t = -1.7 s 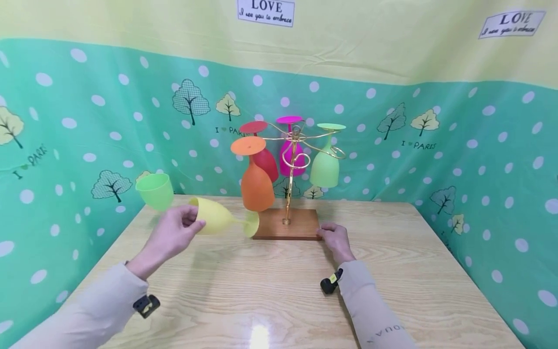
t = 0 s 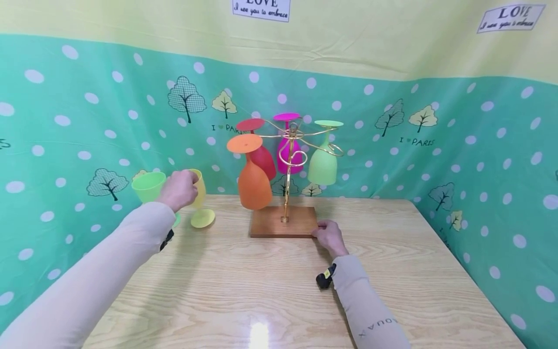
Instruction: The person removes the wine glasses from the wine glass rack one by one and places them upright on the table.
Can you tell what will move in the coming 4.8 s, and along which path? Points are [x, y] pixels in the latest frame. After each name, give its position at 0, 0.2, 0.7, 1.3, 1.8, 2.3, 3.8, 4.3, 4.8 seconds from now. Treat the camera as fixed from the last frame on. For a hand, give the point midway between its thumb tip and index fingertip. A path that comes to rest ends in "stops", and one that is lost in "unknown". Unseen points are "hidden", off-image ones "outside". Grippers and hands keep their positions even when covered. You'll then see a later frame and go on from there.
left hand: [190, 186] [188, 186] [186, 188] [188, 189] [213, 197] [237, 221] [248, 231] stops
right hand: [313, 229] [313, 229] [313, 229] [313, 229] [313, 229] [313, 229] [320, 218] [352, 151] [338, 121]

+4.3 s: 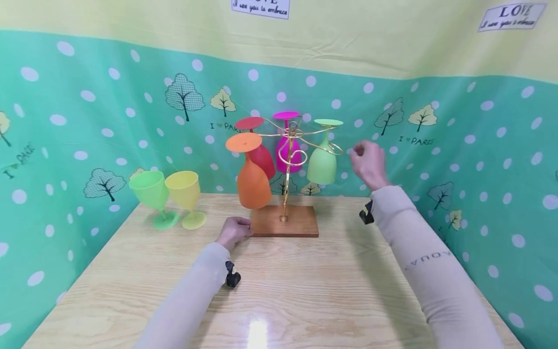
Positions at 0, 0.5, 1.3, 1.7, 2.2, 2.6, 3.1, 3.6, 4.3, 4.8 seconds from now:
light green plastic wine glass: [323, 160] [323, 159] [332, 161] [333, 158] [320, 159] [320, 157] [333, 159] [338, 174] [329, 201] [313, 221]
left hand: [247, 230] [246, 231] [247, 231] [247, 231] [247, 230] [247, 230] [247, 230] [247, 230] [248, 226] [270, 235]
right hand: [351, 150] [337, 120] [341, 122] [341, 118] [329, 118] [329, 118] [348, 119] [358, 135] [362, 173] [346, 200]

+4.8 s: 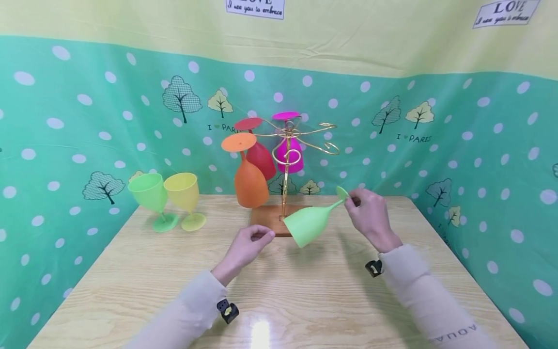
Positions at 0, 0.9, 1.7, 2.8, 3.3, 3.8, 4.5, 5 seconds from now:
light green plastic wine glass: [312, 221] [288, 231] [243, 228] [185, 221] [167, 221] [156, 220] [158, 221] [151, 218]
left hand: [269, 235] [271, 241] [224, 239] [171, 224] [155, 221] [147, 220] [151, 216] [191, 182]
right hand: [344, 199] [321, 221] [318, 217] [317, 222] [314, 225] stops

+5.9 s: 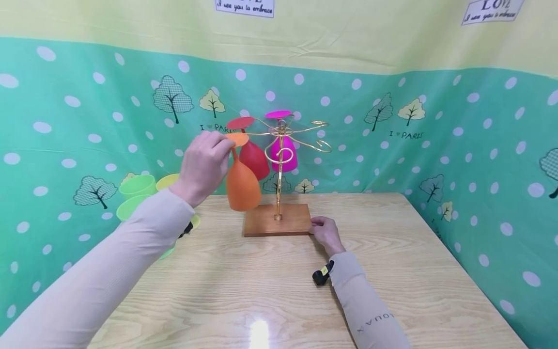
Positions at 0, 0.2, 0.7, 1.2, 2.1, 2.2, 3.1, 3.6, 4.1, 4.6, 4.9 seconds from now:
orange plastic wine glass: [242, 179] [236, 181] [238, 171] [255, 175] [233, 194] [231, 197] [253, 217] [263, 218] [278, 215] [325, 194] [342, 186]
left hand: [226, 144] [224, 141] [229, 131] [243, 132] [194, 147] [187, 156] [215, 215] [236, 230] [243, 228] stops
right hand: [308, 226] [308, 226] [308, 226] [308, 226] [308, 225] [307, 224] [272, 235] [265, 238] [283, 231] [328, 202] [345, 188]

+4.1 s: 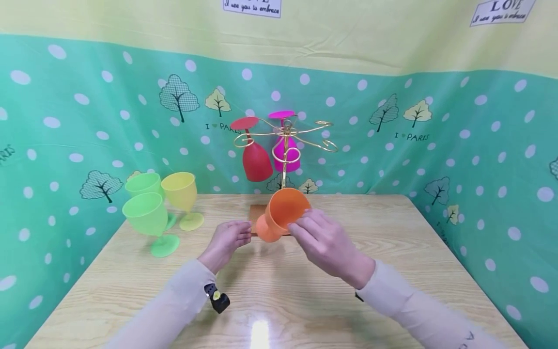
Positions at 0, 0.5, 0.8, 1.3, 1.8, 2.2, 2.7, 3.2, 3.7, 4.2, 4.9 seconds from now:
orange plastic wine glass: [282, 214] [329, 195] [347, 186] [374, 185] [386, 192] [386, 192] [386, 192] [390, 190] stops
left hand: [247, 227] [244, 225] [247, 223] [247, 227] [247, 228] [247, 227] [247, 227] [247, 228] [247, 228] [247, 228] [232, 181]
right hand: [287, 231] [332, 203] [350, 189] [378, 182] [391, 189] [393, 190] [386, 183] [356, 192] [332, 205] [316, 212] [310, 223]

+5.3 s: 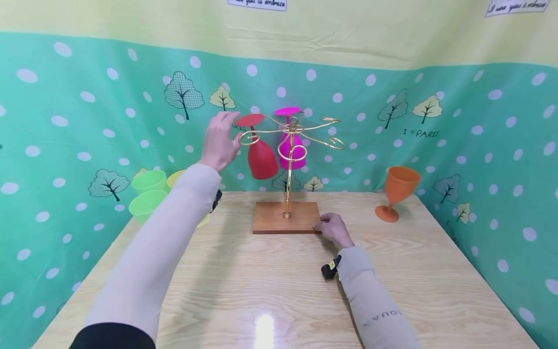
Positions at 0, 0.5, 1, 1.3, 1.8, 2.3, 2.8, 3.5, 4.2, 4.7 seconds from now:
red plastic wine glass: [261, 153] [262, 155] [254, 162] [250, 167] [247, 165] [258, 157] [253, 167] [237, 189] [269, 226] [284, 225]
left hand: [237, 121] [244, 125] [241, 126] [238, 128] [238, 123] [246, 115] [236, 118] [199, 151] [235, 213] [252, 229]
right hand: [315, 223] [316, 223] [316, 223] [316, 223] [316, 223] [316, 223] [316, 224] [316, 207] [279, 251] [285, 250]

